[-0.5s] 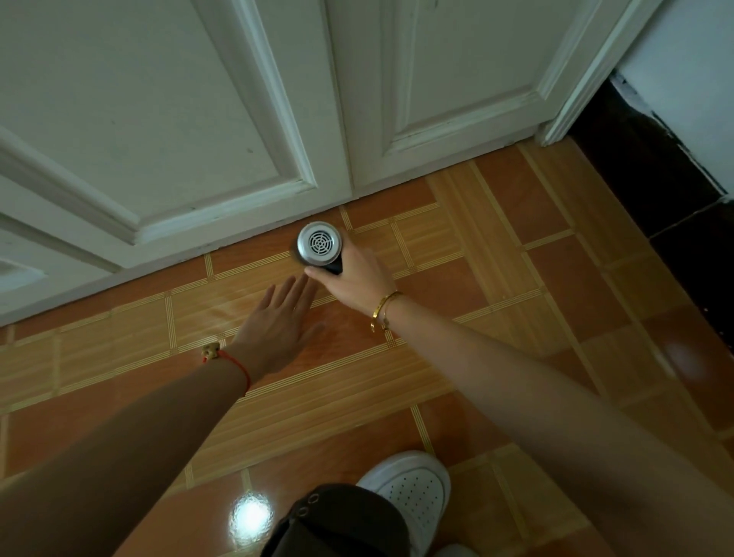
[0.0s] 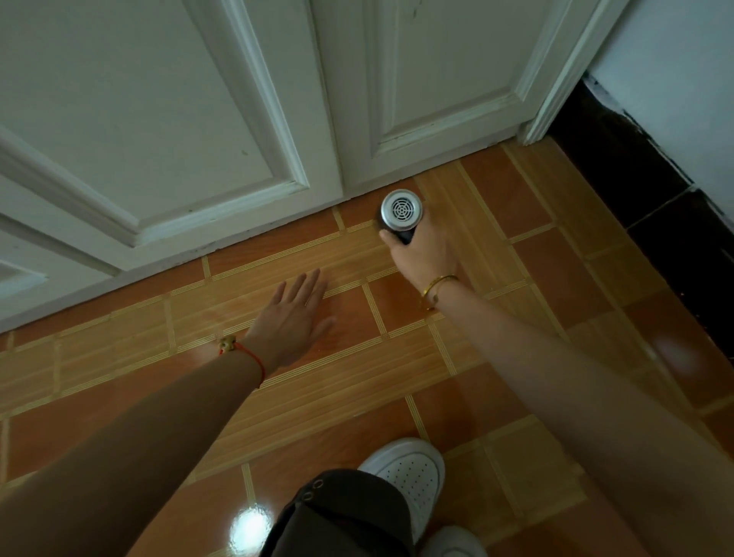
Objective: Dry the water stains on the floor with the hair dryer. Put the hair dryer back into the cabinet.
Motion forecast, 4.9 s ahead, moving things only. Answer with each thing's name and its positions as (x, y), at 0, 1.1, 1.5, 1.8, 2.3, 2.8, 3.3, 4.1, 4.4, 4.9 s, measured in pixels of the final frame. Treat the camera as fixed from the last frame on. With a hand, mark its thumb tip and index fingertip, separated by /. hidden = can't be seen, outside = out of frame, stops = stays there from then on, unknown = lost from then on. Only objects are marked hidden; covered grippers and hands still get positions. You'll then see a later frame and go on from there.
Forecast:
black handheld hair dryer: (400, 214) (628, 306) (641, 308) (667, 321) (690, 328) (656, 323) outside hidden hidden hidden
left hand: (335, 318)/(325, 275) (555, 283)/(536, 306) (596, 272)/(572, 277) (617, 278)/(600, 284) (641, 281)/(627, 286) (616, 282)/(599, 285) outside/(687, 228) unknown
right hand: (380, 232)/(405, 212) (623, 303)/(609, 327) (651, 311)/(624, 334) (679, 329)/(647, 348) (707, 337)/(649, 346) (677, 329)/(624, 346) outside unknown

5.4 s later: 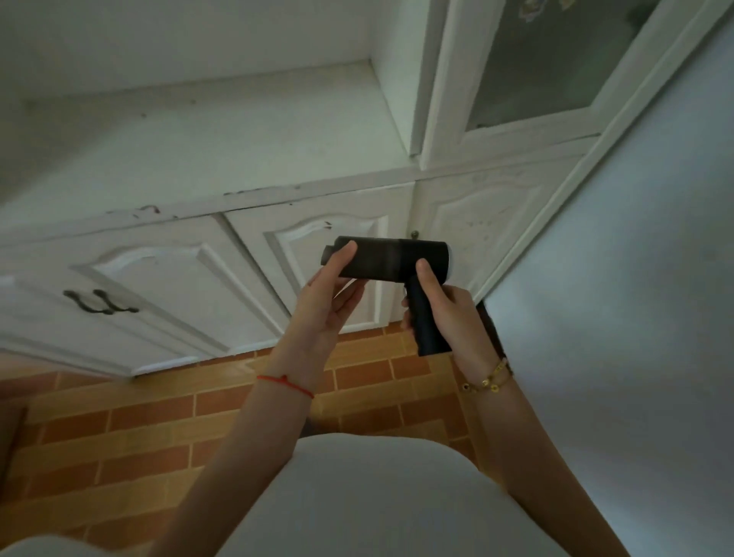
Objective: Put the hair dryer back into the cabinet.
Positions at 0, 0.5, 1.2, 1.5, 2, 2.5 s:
black handheld hair dryer: (404, 263) (155, 243) (29, 189) (24, 145) (35, 97) (54, 85)
left hand: (357, 249)/(357, 252) (88, 234)/(106, 238) outside outside outside outside/(14, 92)
right hand: (417, 262)/(402, 302) (162, 242)/(173, 283) (39, 196)/(62, 228) (43, 161)/(65, 184) (57, 113)/(69, 136) (71, 96)/(87, 114)

